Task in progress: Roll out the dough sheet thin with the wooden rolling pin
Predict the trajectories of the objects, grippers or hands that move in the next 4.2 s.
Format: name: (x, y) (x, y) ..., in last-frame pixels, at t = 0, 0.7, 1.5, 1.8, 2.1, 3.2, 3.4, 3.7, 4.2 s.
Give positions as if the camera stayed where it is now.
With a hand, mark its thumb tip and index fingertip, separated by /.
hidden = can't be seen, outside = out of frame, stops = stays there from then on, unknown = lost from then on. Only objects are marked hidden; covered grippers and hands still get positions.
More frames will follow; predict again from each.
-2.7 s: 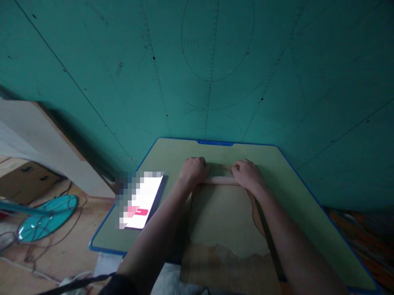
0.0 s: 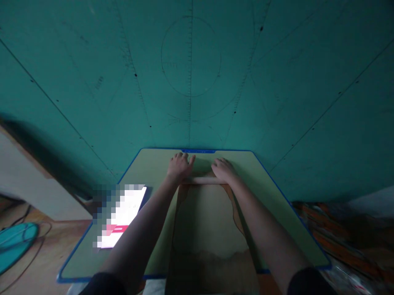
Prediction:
wooden rolling pin: (203, 180) (202, 177) (203, 182) (204, 188) (205, 192) stops
left hand: (193, 156)/(187, 158) (192, 151)/(188, 155) (192, 163)/(189, 163) (193, 176)/(188, 172) (196, 185)/(193, 179) (200, 188)/(201, 182) (199, 189)/(201, 188) (200, 188)/(201, 186) (199, 188)/(200, 184)
right hand: (213, 164)/(212, 164) (212, 155)/(212, 157) (215, 167)/(214, 165) (215, 177)/(214, 174) (214, 185)/(209, 175) (210, 183)/(206, 177) stops

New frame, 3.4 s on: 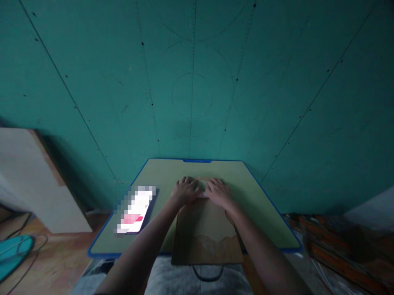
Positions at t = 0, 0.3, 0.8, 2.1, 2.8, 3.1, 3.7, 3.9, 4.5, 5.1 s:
wooden rolling pin: (201, 195) (201, 195) (201, 195) (202, 197) (202, 202) (204, 207) (204, 213) (204, 211) (208, 210) (204, 215)
left hand: (198, 191)/(200, 191) (199, 191)/(200, 189) (198, 191)/(199, 188) (197, 190)/(194, 191) (200, 197)/(196, 197) (199, 214)/(196, 208) (197, 233)/(197, 210) (205, 230)/(198, 207) (213, 225)/(210, 205) (228, 235)/(218, 208)
right hand: (207, 187)/(205, 185) (207, 186)/(204, 185) (208, 186)/(205, 184) (209, 189)/(209, 189) (208, 197)/(210, 192) (216, 215)/(211, 201) (217, 233)/(210, 211) (219, 227)/(210, 207) (226, 212)/(219, 203) (230, 219)/(225, 205)

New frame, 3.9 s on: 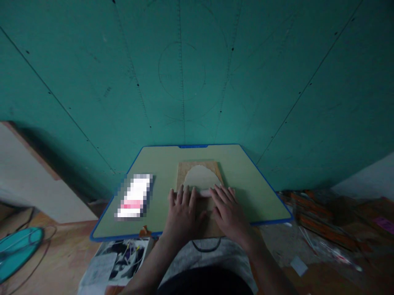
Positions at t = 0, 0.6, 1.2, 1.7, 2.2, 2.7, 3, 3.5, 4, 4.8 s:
wooden rolling pin: (202, 193) (205, 192) (202, 197) (199, 197) (197, 201) (200, 207) (200, 212) (196, 213) (197, 208) (192, 209)
left hand: (204, 209)/(195, 190) (211, 205)/(207, 188) (225, 213)/(215, 190) (210, 207)/(206, 190) (200, 211)/(203, 199) (211, 211)/(204, 205) (208, 211)/(207, 210) (206, 217)/(199, 219) (187, 214)/(176, 211) (176, 200)/(172, 213)
right hand: (217, 206)/(207, 189) (223, 193)/(216, 185) (227, 198)/(222, 186) (226, 198)/(221, 194) (230, 197)/(226, 195) (233, 207)/(230, 204) (234, 212)/(225, 210) (215, 214)/(215, 218) (223, 209)/(223, 207) (196, 213)/(208, 206)

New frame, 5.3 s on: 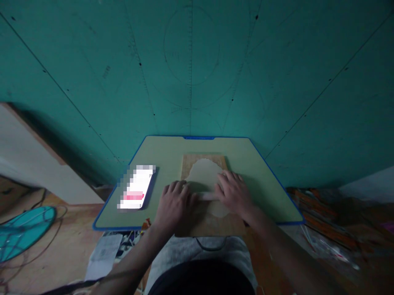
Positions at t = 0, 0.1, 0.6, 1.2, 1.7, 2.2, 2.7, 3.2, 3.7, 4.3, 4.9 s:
wooden rolling pin: (201, 197) (202, 193) (203, 188) (206, 193) (197, 191) (204, 191) (197, 191) (198, 192) (189, 188) (187, 190) (194, 189)
left hand: (192, 192)/(190, 187) (195, 187)/(192, 180) (192, 175)/(190, 170) (202, 230)/(210, 214) (197, 222)/(201, 198) (210, 226)/(217, 215) (203, 223)/(209, 213) (201, 225)/(211, 215) (196, 217)/(200, 207) (188, 218)/(197, 205) (186, 219)/(200, 204)
right hand: (216, 184)/(216, 182) (217, 179)/(216, 177) (215, 170)/(213, 171) (207, 171)/(205, 166) (188, 165)/(183, 162) (199, 167)/(195, 159) (190, 165)/(185, 159) (193, 167)/(188, 159) (179, 163)/(178, 161) (176, 163)/(176, 162) (198, 173)/(204, 158)

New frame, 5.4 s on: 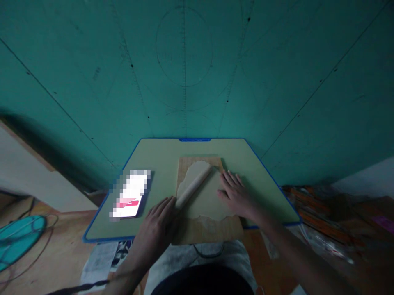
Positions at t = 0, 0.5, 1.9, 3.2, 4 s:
wooden rolling pin: (190, 190) (194, 191) (209, 179) (219, 179) (196, 202)
left hand: (174, 215)/(178, 200) (175, 198)/(184, 185) (213, 210)/(212, 197) (177, 206)/(180, 195) (182, 213)/(187, 200)
right hand: (216, 191)/(217, 175) (208, 201)/(204, 184) (219, 188)/(219, 188) (227, 189)/(227, 189) (199, 202)/(198, 186)

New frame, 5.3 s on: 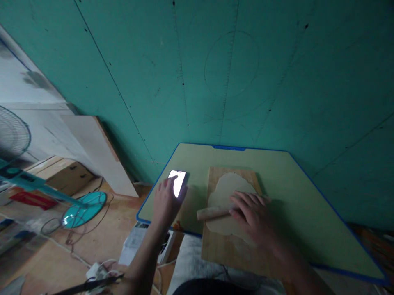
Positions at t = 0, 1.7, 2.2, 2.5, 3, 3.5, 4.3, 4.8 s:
wooden rolling pin: (233, 208) (232, 210) (231, 210) (231, 210) (227, 206) (224, 194) (235, 225) (232, 235)
right hand: (233, 208)/(229, 201) (230, 210)/(229, 201) (230, 210)/(229, 201) (230, 211)/(232, 204) (222, 211)/(224, 191) (223, 183)/(221, 179) (263, 216)/(251, 215) (259, 222)/(249, 206)

